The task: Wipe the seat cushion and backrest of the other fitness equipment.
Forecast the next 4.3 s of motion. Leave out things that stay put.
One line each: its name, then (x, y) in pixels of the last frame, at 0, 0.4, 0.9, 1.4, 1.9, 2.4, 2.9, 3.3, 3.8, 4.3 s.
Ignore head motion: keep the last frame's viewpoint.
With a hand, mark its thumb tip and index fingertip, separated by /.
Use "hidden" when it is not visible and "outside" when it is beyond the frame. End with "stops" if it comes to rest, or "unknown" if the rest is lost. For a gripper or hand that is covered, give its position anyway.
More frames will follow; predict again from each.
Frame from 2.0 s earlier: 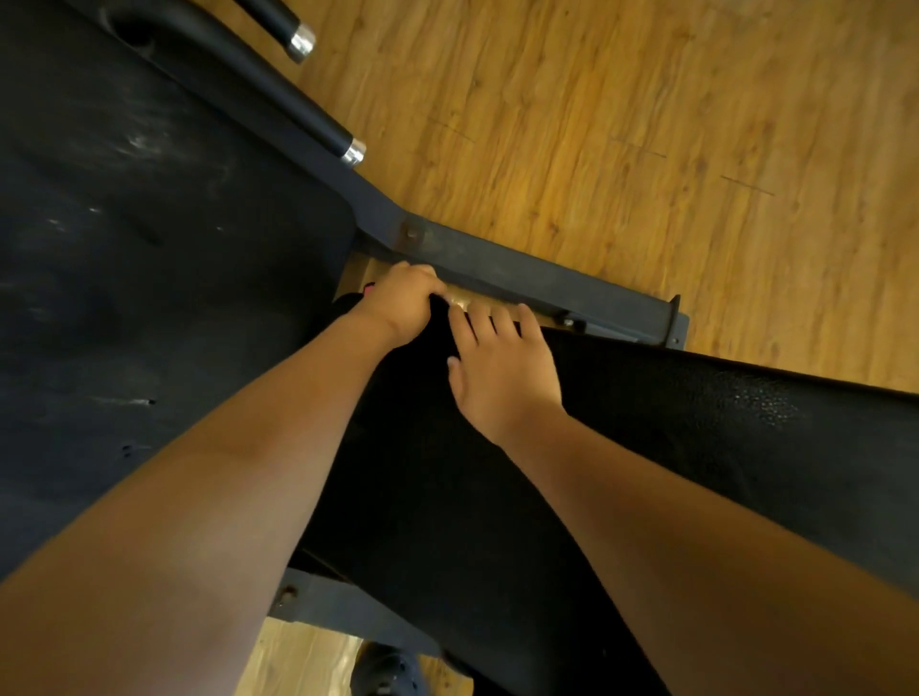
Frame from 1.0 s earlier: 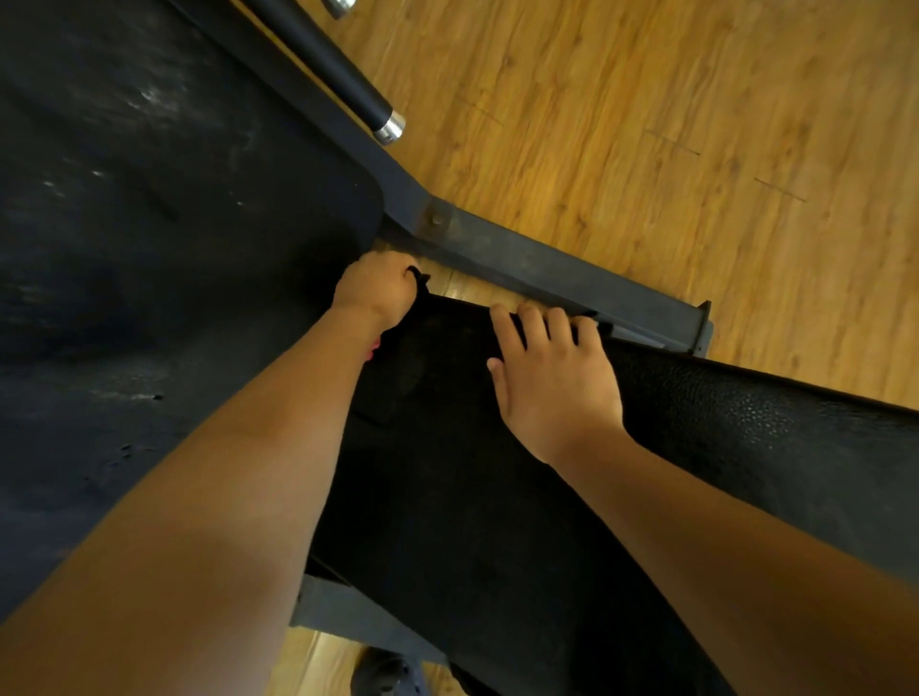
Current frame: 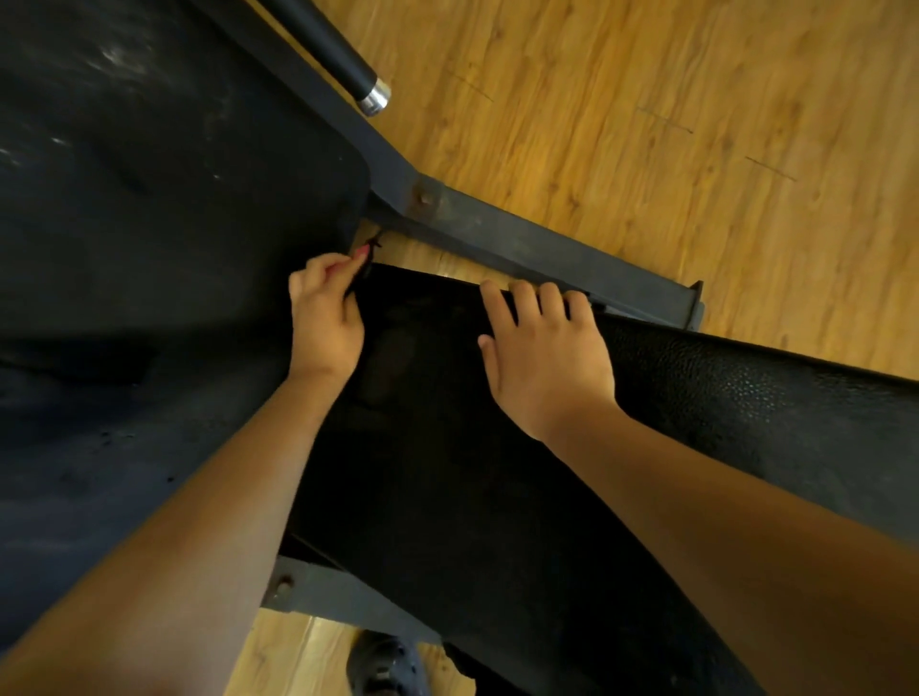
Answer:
pink and dark gray cleaning cloth: (356, 267) (370, 284) (384, 312) (337, 354) (367, 397) (322, 433) (279, 463) (259, 492) (304, 526) (268, 447)
left hand: (341, 296)/(360, 248) (358, 322)/(383, 266) (380, 346)/(401, 292) (343, 374)/(346, 331) (369, 414)/(376, 369) (343, 439)/(330, 403) (284, 475)/(277, 442) (267, 483)/(258, 481) (331, 526)/(300, 500) (257, 436)/(261, 426)

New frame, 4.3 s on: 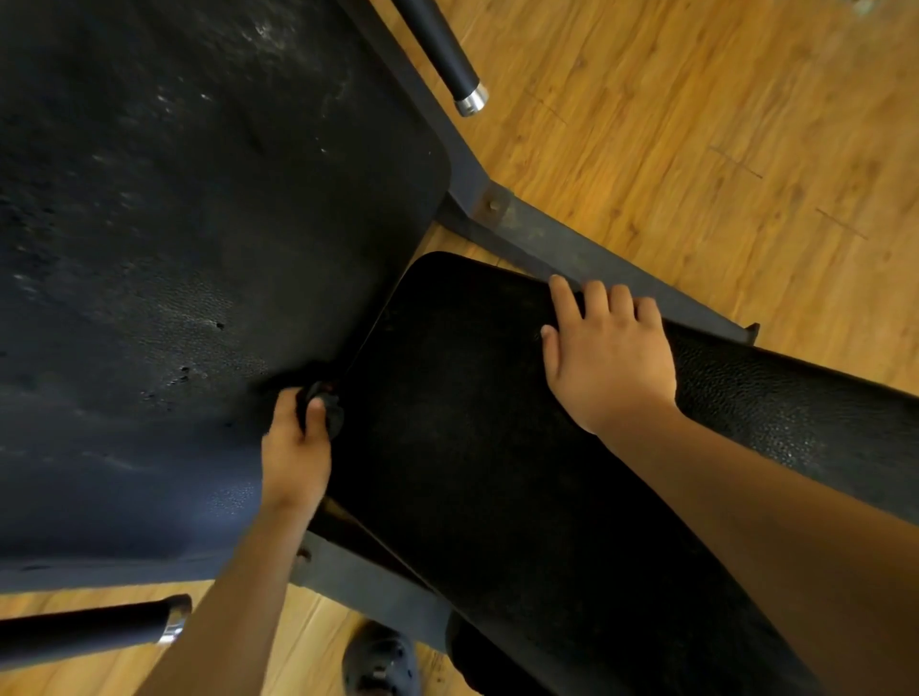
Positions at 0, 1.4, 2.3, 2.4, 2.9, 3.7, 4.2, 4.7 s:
pink and dark gray cleaning cloth: (320, 410) (523, 257) (420, 410) (363, 435) hidden outside outside outside
left hand: (313, 398)/(316, 390) (520, 231)/(523, 242) (395, 361)/(413, 356) (327, 377)/(348, 371) unknown
right hand: (549, 325)/(568, 277) (550, 329)/(571, 288) (440, 404)/(447, 318) (395, 430)/(388, 362) unknown

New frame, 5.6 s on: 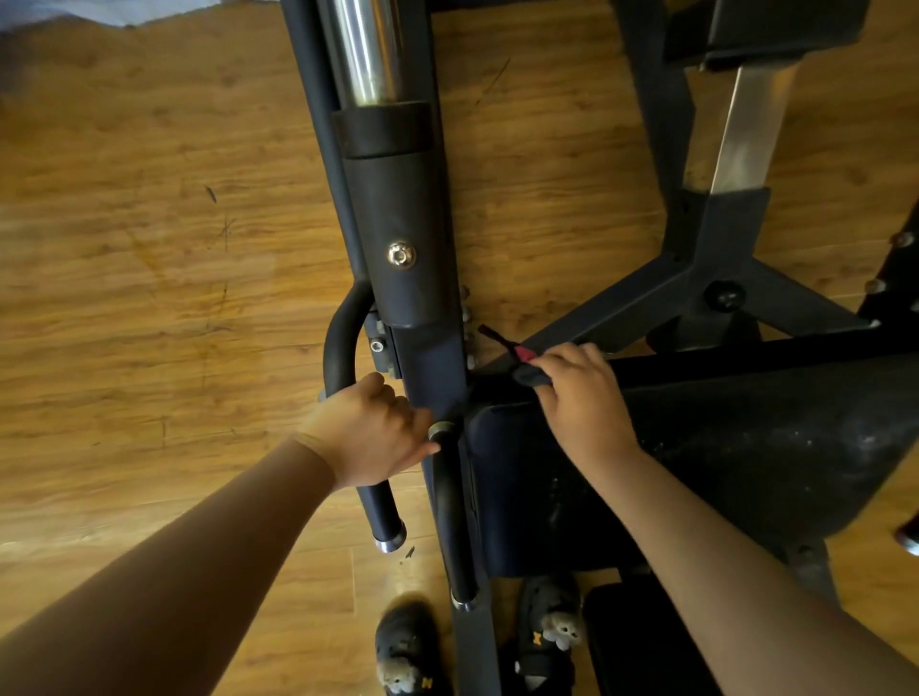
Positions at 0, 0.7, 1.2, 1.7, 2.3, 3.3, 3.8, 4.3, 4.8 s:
pink and dark gray cleaning cloth: (533, 367) (477, 380) (518, 375) (609, 370) (719, 349) (738, 341) (808, 328) (874, 324) outside
left hand: (436, 431)/(394, 422) (439, 432)/(396, 412) (456, 389)/(424, 394) (586, 373)/(577, 361) (613, 357)/(579, 359) (615, 357)/(578, 358) (751, 369)/(741, 362) (783, 354)/(766, 343) (792, 350)/(764, 347)
right hand: (541, 383)/(534, 359) (476, 385)/(463, 354) (528, 380)/(514, 347) (623, 379)/(605, 356) (736, 371)/(726, 340) (757, 350)/(741, 324) (828, 339)/(819, 316) (889, 337)/(879, 309) outside

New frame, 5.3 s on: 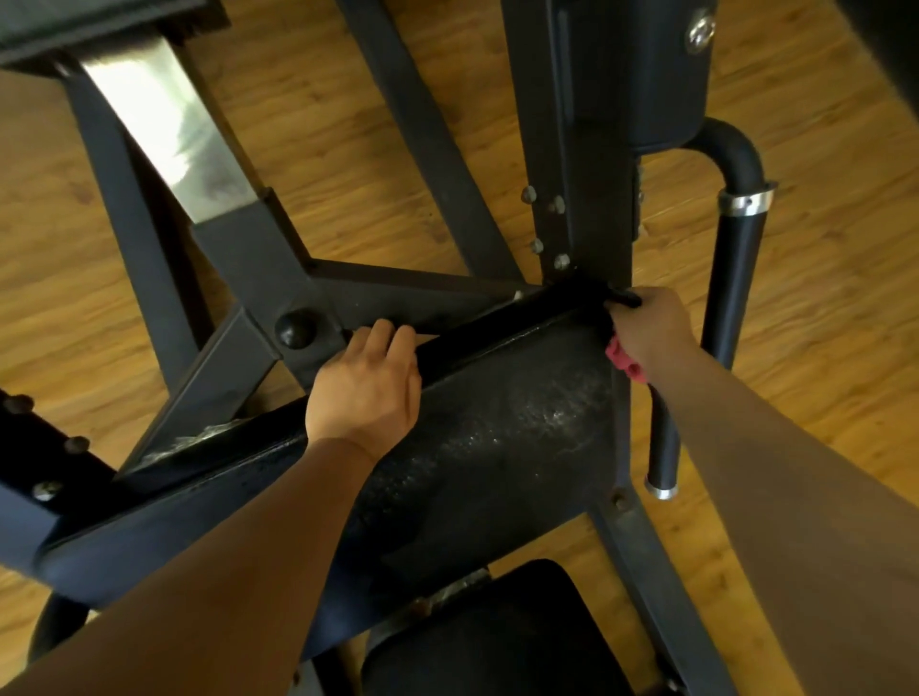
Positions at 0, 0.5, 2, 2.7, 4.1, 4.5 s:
pink and dark gray cleaning cloth: (622, 333) (578, 268) (543, 357) (571, 326) (436, 410) (392, 445)
left hand: (407, 359)/(400, 354) (405, 358)/(398, 353) (405, 361)/(396, 356) (406, 362)/(400, 356) (411, 356)/(402, 361) (361, 444)/(398, 373)
right hand: (614, 299)/(604, 298) (575, 260)/(556, 258) (529, 396)/(544, 341) (551, 369)/(576, 321) (436, 448)/(431, 404) (399, 481)/(380, 437)

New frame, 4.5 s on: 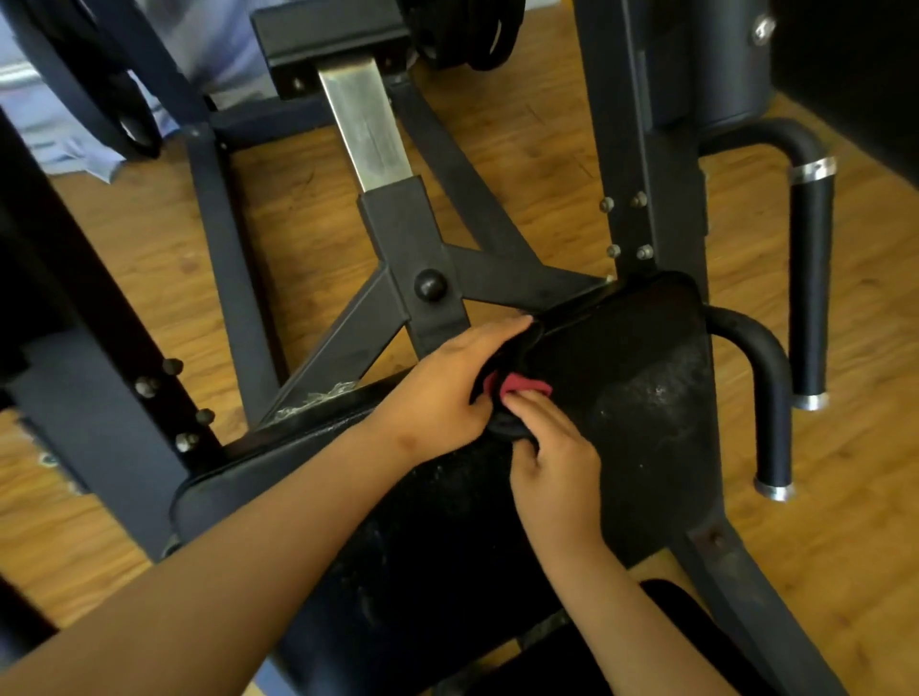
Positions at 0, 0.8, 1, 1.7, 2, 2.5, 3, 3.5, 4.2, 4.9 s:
pink and dark gray cleaning cloth: (514, 397) (346, 496) (268, 578) (291, 588) (384, 496) (454, 402) (426, 422) (408, 444) (476, 435) (744, 334)
left hand: (485, 393)/(526, 315) (318, 458)/(303, 459) (240, 529)/(222, 531) (267, 545)/(266, 546) (347, 476)/(342, 457) (370, 427)/(354, 409) (374, 425)/(352, 407) (371, 424)/(354, 403) (376, 415)/(362, 407) (599, 338)/(579, 306)
right hand: (520, 438)/(504, 387) (347, 507)/(322, 438) (264, 595)/(248, 519) (284, 600)/(282, 533) (394, 516)/(382, 457) (447, 446)/(438, 391) (436, 469)/(411, 423) (422, 488)/(394, 445) (495, 486)/(467, 434) (730, 377)/(745, 325)

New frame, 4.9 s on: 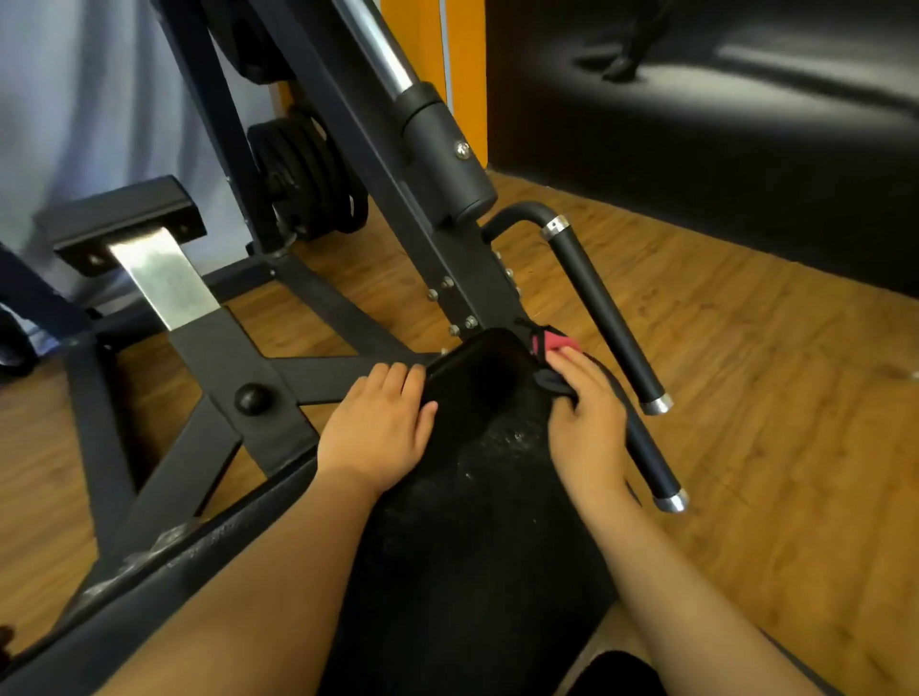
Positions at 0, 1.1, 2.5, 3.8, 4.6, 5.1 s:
pink and dark gray cleaning cloth: (553, 359) (537, 370) (524, 457) (599, 468) (628, 507) (628, 526)
right hand: (560, 400)/(550, 351) (539, 404)/(536, 357) (539, 499)/(522, 440) (595, 495)/(598, 448) (626, 529)/(629, 484) (612, 563)/(637, 513)

